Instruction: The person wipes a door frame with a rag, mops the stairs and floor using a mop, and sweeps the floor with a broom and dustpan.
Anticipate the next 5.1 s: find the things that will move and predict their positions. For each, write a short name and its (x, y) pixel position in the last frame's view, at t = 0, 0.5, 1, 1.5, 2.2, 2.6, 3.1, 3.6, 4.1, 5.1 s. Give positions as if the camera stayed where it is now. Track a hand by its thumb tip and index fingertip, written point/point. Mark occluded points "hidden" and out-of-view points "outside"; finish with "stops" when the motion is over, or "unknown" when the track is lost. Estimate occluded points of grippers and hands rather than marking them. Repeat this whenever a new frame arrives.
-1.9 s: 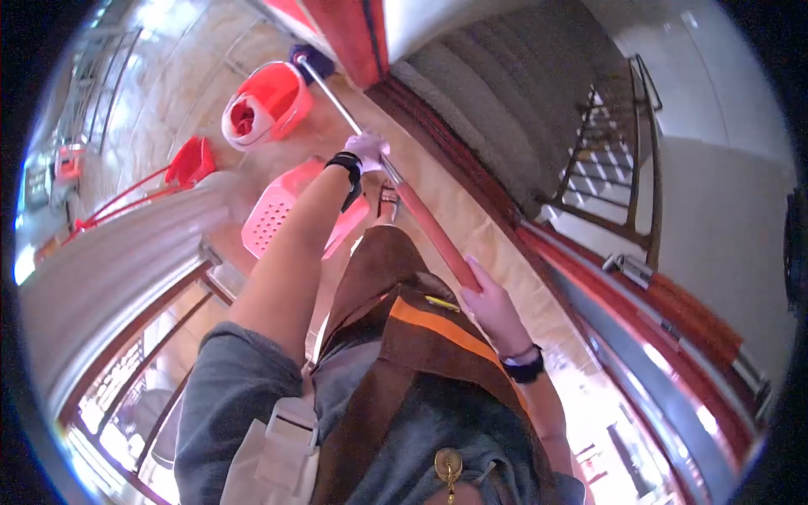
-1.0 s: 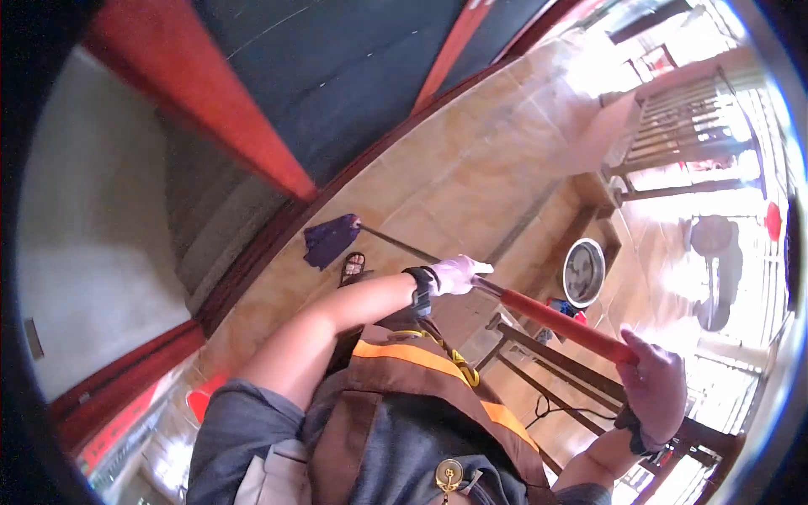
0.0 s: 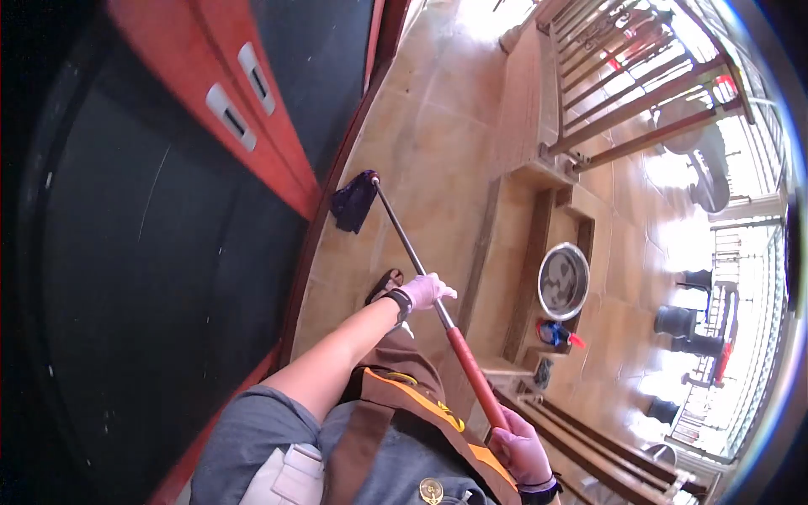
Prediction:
purple string mop with red and steel handle: (431, 293) (464, 134) (464, 41) (468, 29) (526, 158) (516, 134) (503, 108) (472, 30) (491, 76) (412, 403)
left hand: (438, 298)/(452, 296) (458, 163)/(469, 161) (467, 66)/(472, 65) (462, 51)/(466, 54) (525, 208)/(526, 211) unknown
right hand: (495, 430)/(494, 406) (553, 181)/(544, 180) (518, 39)/(519, 52) (505, 27)/(499, 38) (658, 217)/(648, 230) unknown

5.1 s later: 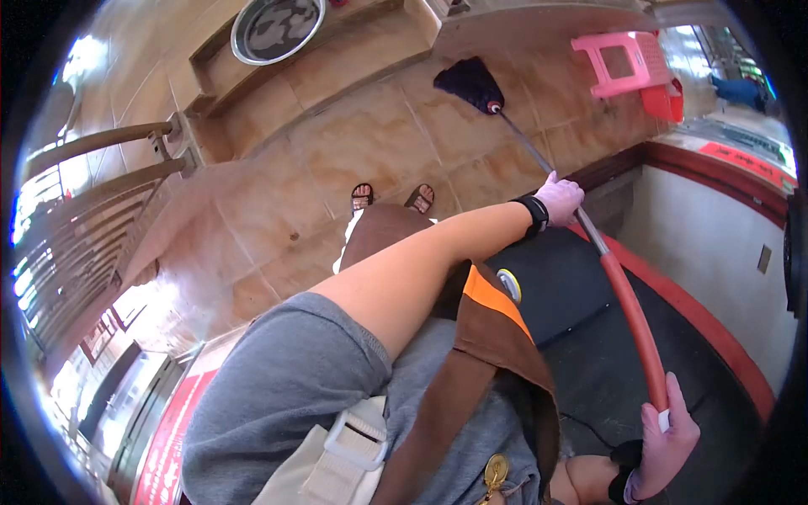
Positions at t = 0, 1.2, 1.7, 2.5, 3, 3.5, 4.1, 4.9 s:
purple string mop with red and steel handle: (581, 217) (245, 243) (491, 208) (691, 178) (668, 169) (692, 167) (717, 156) (736, 136)
red mop bucket with white wringer: (664, 101) (664, 101) (664, 101) (664, 101) (664, 101) (664, 101) (736, 124) (744, 106)
left hand: (573, 219)/(573, 201) (273, 244)/(271, 246) (442, 217)/(435, 211) (653, 186)/(654, 180) (650, 202)/(647, 202) (677, 193)/(672, 191) (705, 170)/(703, 170) (728, 147)/(725, 147)
right hand: (654, 418)/(674, 384) (235, 216)/(251, 217) (682, 286)/(679, 275) (748, 253)/(744, 264) (685, 234)/(683, 234) (709, 224)/(702, 224) (730, 197)/(727, 195) (751, 166)/(747, 166)

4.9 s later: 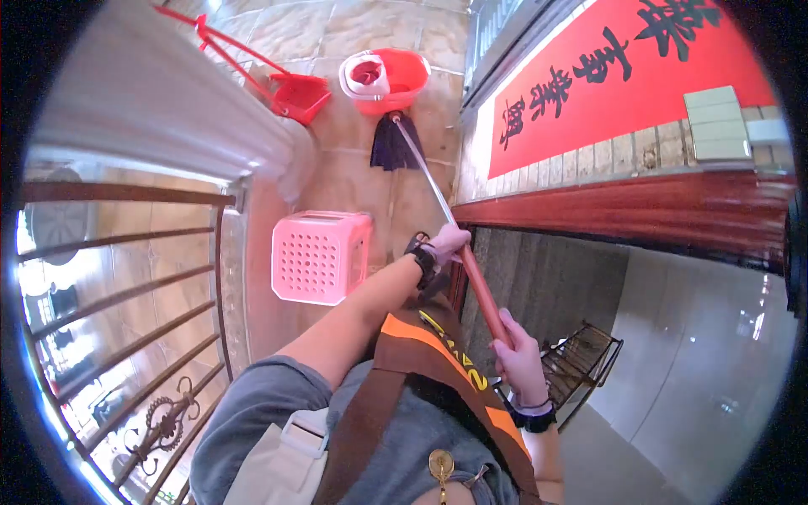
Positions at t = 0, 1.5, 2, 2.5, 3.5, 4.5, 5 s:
purple string mop with red and steel handle: (448, 215) outside outside outside hidden hidden hidden
red mop bucket with white wringer: (384, 81) (365, 38) (365, 38) (365, 38) (365, 38) hidden hidden
red broom: (234, 66) (234, 66) (234, 66) (234, 66) (234, 66) (248, 40) (288, 66)
red long-handled dustpan: (297, 95) (297, 95) (297, 95) (297, 95) (290, 83) (379, 154) (418, 193)
left hand: (468, 239)/(465, 242) (239, 99)/(243, 103) unknown

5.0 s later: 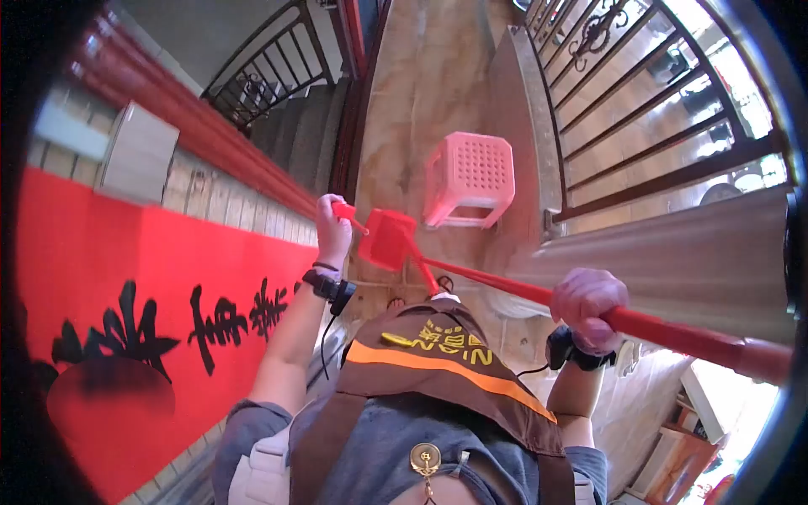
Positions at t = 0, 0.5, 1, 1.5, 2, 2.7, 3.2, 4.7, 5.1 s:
red broom: (530, 292) (538, 120) (465, 109) (462, 93) (470, 62) (464, 10) outside outside outside
red long-handled dustpan: (384, 237) (401, 153) (391, 88) (400, 59) (418, 7) outside outside outside outside
left hand: (340, 212)/(340, 201) (319, 103)/(314, 104) (326, 35)/(323, 37) (338, 5)/(334, 5) outside outside outside outside outside
right hand: (592, 328)/(594, 324) (638, 80)/(636, 100) (463, 94)/(462, 92) (466, 80)/(474, 84) (477, 54)/(482, 59) outside outside outside outside

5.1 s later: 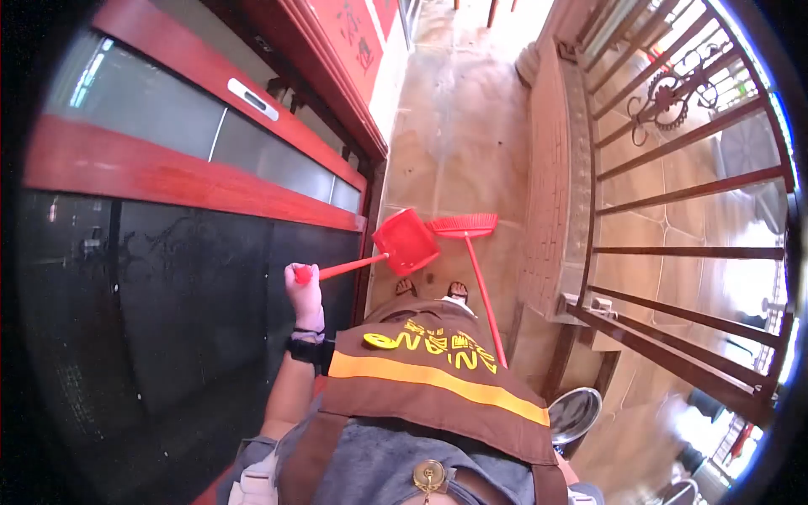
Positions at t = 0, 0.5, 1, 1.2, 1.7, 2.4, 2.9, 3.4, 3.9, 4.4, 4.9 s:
red broom: (482, 288) (483, 212) (446, 245) (445, 196) (510, 153) (539, 113) (504, 13) (484, 2) (481, 7) (478, 33) (468, 24)
red long-handled dustpan: (403, 244) (378, 252) (358, 228) (367, 211) (432, 133) (449, 69) (411, 33) (405, 26) (411, 27) (406, 37) (410, 37)
left hand: (315, 267)/(305, 270) (313, 270)/(303, 274) (311, 259)/(300, 261) (319, 239)/(307, 240) (358, 140)/(349, 144) (375, 50)/(368, 62) (375, 53)/(372, 60) (380, 47)/(380, 50) (384, 48)/(386, 49) (381, 62)/(382, 65) (378, 60)/(381, 63)
right hand: (507, 381)/(512, 369) (492, 256)/(496, 252) (487, 321)/(494, 302) (469, 251)/(475, 244) (552, 230)/(555, 217) (576, 157)/(576, 151) (560, 21)/(555, 25) (504, 9)/(501, 10) (502, 12)/(504, 13) (533, 25)/(522, 22) (502, 8)/(497, 10)

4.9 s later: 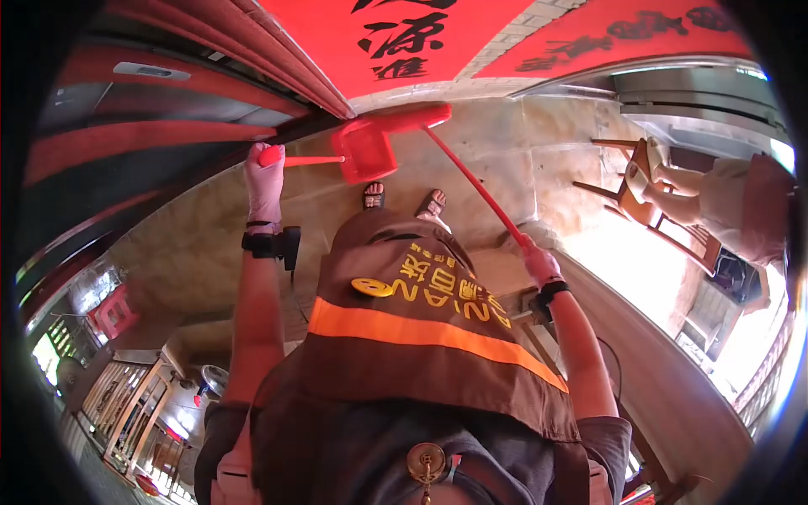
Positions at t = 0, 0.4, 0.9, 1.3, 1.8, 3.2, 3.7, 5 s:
red broom: (486, 196) (537, 245) (588, 240) (554, 253) (522, 247) (464, 257) (565, 210) (580, 283)
red long-handled dustpan: (362, 153) (385, 148) (452, 147) (446, 141) (426, 138) (406, 147) (393, 138) (506, 178)
left hand: (282, 145)/(272, 156) (314, 155)/(303, 162) (427, 141)/(418, 140) (426, 122)/(417, 121) (411, 121)/(402, 119) (360, 140)/(350, 141) (332, 139)/(324, 145) (427, 123)/(416, 116)
right hand: (525, 245)/(525, 234) (573, 297)/(575, 284) (593, 250)/(593, 255) (563, 270)/(561, 276) (545, 300)/(547, 280) (491, 314)/(492, 295) (569, 224)/(571, 216) (580, 292)/(580, 289)

